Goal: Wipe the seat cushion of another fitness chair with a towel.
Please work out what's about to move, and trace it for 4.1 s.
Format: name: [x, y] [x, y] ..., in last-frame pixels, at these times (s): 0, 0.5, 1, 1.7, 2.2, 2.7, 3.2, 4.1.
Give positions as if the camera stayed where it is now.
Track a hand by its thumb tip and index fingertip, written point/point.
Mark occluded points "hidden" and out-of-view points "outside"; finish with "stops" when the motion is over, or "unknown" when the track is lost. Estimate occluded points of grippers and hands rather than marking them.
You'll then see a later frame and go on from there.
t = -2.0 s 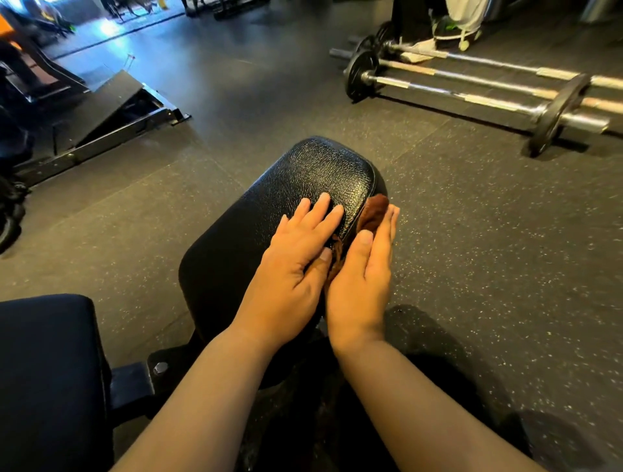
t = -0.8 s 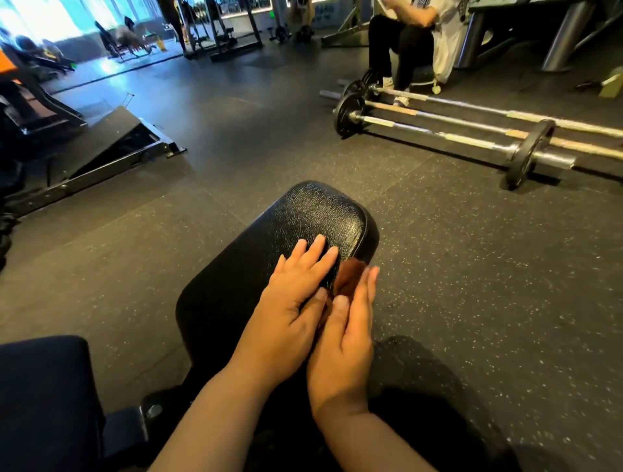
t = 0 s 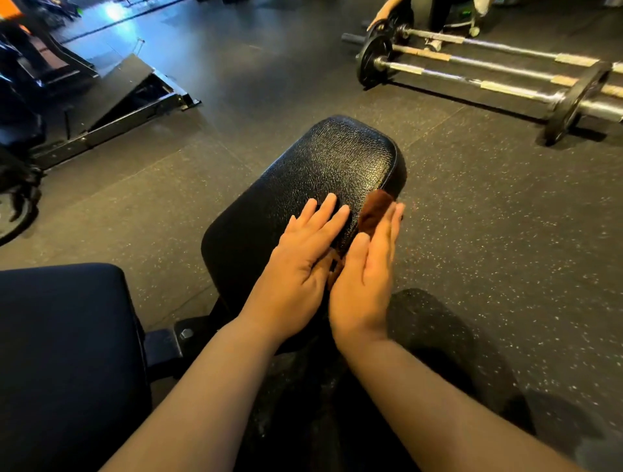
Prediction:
small brown towel: [373, 212] [401, 167] [400, 176] [344, 258] [334, 281] [320, 296] [308, 313] [355, 250]
left hand: [328, 250]/[345, 206] [321, 254]/[339, 212] [313, 257]/[333, 214] [306, 274]/[322, 231] [303, 278]/[319, 235] [303, 280]/[318, 236] [299, 287]/[316, 242] [290, 290]/[309, 250]
right hand: [364, 235]/[394, 206] [399, 189]/[420, 167] [397, 195]/[421, 174] [332, 285]/[364, 255] [322, 306]/[352, 274] [311, 320]/[344, 286] [297, 341]/[329, 302] [347, 275]/[372, 248]

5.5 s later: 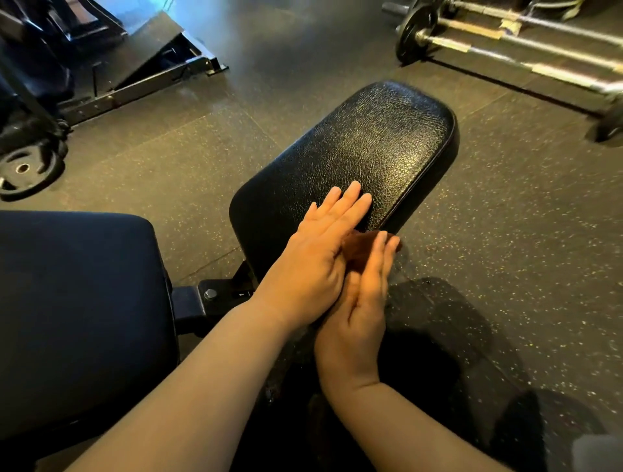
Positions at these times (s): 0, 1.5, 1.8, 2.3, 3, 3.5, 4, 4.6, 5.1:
small brown towel: [358, 249] [352, 260] [388, 222] [376, 243] [387, 237] [331, 293] [351, 274] [380, 245] [384, 231]
left hand: [343, 240]/[365, 195] [327, 245]/[353, 203] [318, 248]/[342, 210] [310, 260]/[330, 219] [299, 264]/[319, 223] [303, 255]/[325, 213] [314, 248]/[328, 207] [337, 230]/[354, 189] [356, 224]/[367, 176]
right hand: [352, 274]/[383, 236] [348, 287]/[378, 252] [373, 253]/[405, 227] [361, 277]/[393, 248] [367, 269]/[400, 243] [321, 330]/[356, 284] [341, 301]/[375, 267] [368, 267]/[396, 242] [377, 255]/[411, 223]

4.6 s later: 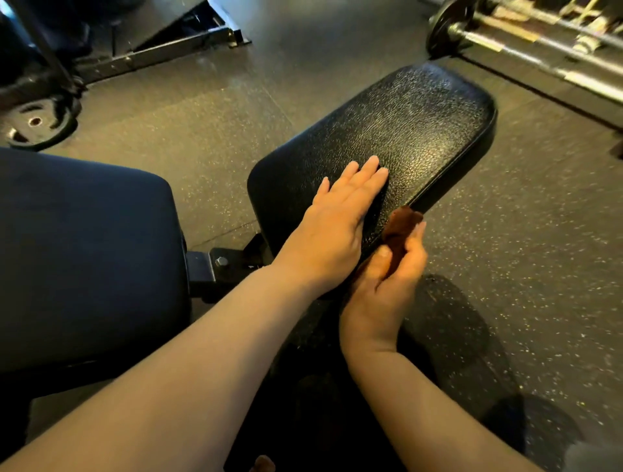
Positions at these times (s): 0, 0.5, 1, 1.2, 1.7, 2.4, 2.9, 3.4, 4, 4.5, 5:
small brown towel: [399, 230] [407, 215] [420, 200] [501, 117] [467, 149] [405, 220] [413, 227] [469, 164] [491, 113] [486, 103] [470, 83]
left hand: [359, 209]/[381, 169] [380, 204]/[396, 157] [379, 191]/[404, 146] [384, 181]/[408, 140] [371, 201]/[392, 160] [321, 222]/[354, 185] [315, 234]/[345, 191] [354, 219]/[370, 176] [391, 197]/[410, 150] [416, 165]/[441, 117] [439, 139]/[461, 97]
right hand: [384, 251]/[415, 229] [397, 238]/[436, 209] [413, 222]/[451, 190] [495, 141]/[521, 111] [463, 176]/[495, 137] [383, 249]/[411, 228] [391, 247]/[417, 233] [449, 190]/[465, 179] [477, 142]/[491, 116] [498, 120]/[513, 87] [495, 87]/[481, 74]

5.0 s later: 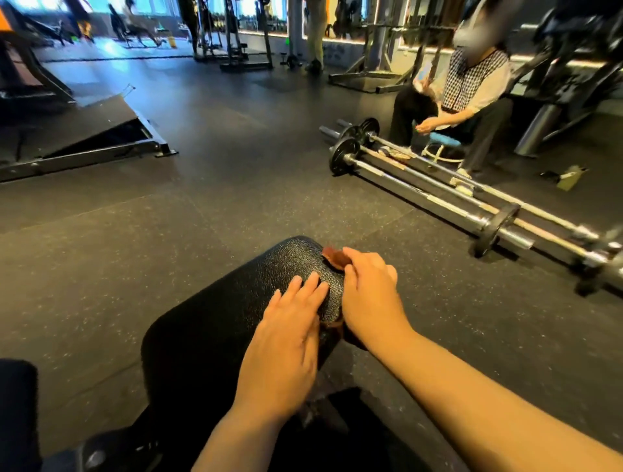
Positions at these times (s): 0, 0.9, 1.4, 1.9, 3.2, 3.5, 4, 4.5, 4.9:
small brown towel: [337, 259] [334, 254] [342, 265] [344, 268] [346, 274] [365, 298] [366, 295] [368, 298] [360, 285]
left hand: [313, 317]/[327, 281] [328, 296]/[325, 265] [322, 272]/[313, 242] [323, 274]/[313, 243] [321, 259]/[309, 232] [321, 258]/[312, 233] [316, 260]/[305, 233] [317, 260]/[306, 234] [321, 260]/[307, 241]
right hand: [353, 266]/[345, 249] [345, 260]/[334, 243] [341, 254]/[325, 252] [336, 248]/[317, 243] [333, 252]/[316, 238] [349, 266]/[335, 248] [351, 263]/[334, 250] [353, 270]/[335, 254] [344, 265]/[330, 250]

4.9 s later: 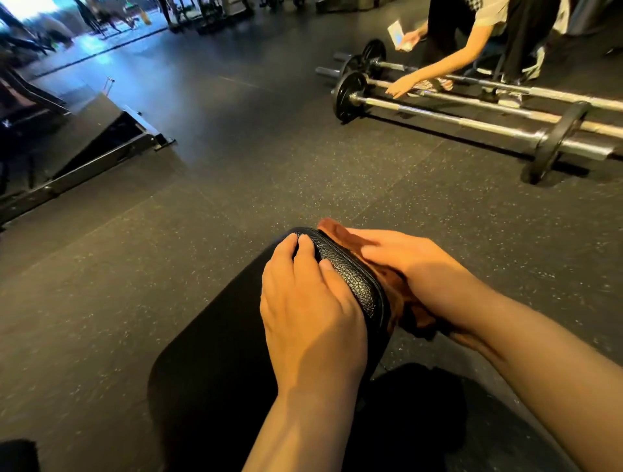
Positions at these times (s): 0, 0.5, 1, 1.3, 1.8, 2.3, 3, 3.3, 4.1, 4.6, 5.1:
small brown towel: [389, 282] [402, 296] [403, 307] [323, 234] [361, 257] [360, 256] [320, 257] [295, 265] [316, 287] [276, 331] [219, 380]
left hand: [326, 262]/[306, 233] [322, 263]/[308, 242] [321, 270]/[309, 242] [326, 268]/[312, 242] [321, 271]/[309, 244] [320, 271]/[310, 246] [318, 268]/[320, 254] [298, 298]/[285, 271] [281, 380]/[249, 339] [252, 422]/[217, 374] [250, 421]/[203, 380]
right hand: [361, 258]/[338, 240] [372, 266]/[348, 243] [380, 276]/[349, 251] [344, 236]/[309, 221] [358, 247]/[327, 229] [352, 236]/[323, 226] [345, 269]/[318, 242] [310, 290]/[302, 261] [308, 346]/[280, 287] [272, 392]/[252, 329] [234, 424]/[213, 363]

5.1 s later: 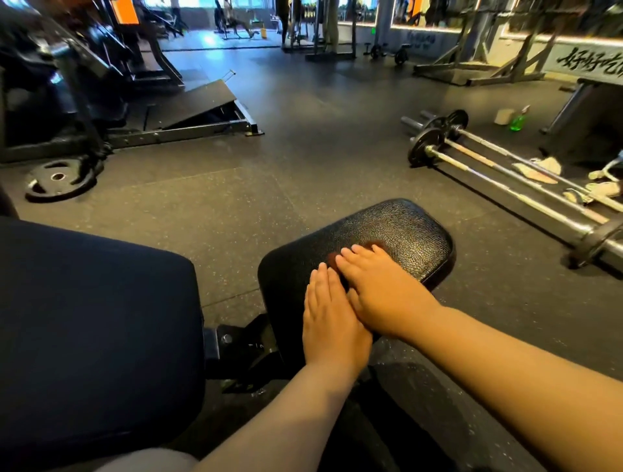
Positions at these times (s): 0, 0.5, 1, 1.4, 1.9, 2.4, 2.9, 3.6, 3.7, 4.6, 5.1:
small brown towel: [341, 257] [331, 262] [351, 243] [364, 233] [375, 225] [365, 230] [325, 255] [352, 215] [319, 232] [326, 260] [330, 272]
left hand: [348, 289]/[324, 258] [340, 289]/[315, 261] [338, 283]/[315, 257] [338, 280]/[316, 254] [341, 279]/[318, 254] [341, 275]/[319, 253] [338, 279]/[316, 255] [316, 280]/[296, 260] [307, 287]/[288, 266] [276, 325]/[266, 297] [278, 339]/[269, 309]
right hand: [346, 281]/[335, 250] [350, 279]/[331, 246] [368, 255]/[354, 221] [382, 247]/[369, 212] [388, 244]/[386, 209] [369, 257]/[370, 214] [340, 276]/[327, 239] [365, 232]/[361, 215] [328, 255]/[325, 228] [339, 287]/[339, 272] [346, 302]/[343, 281]

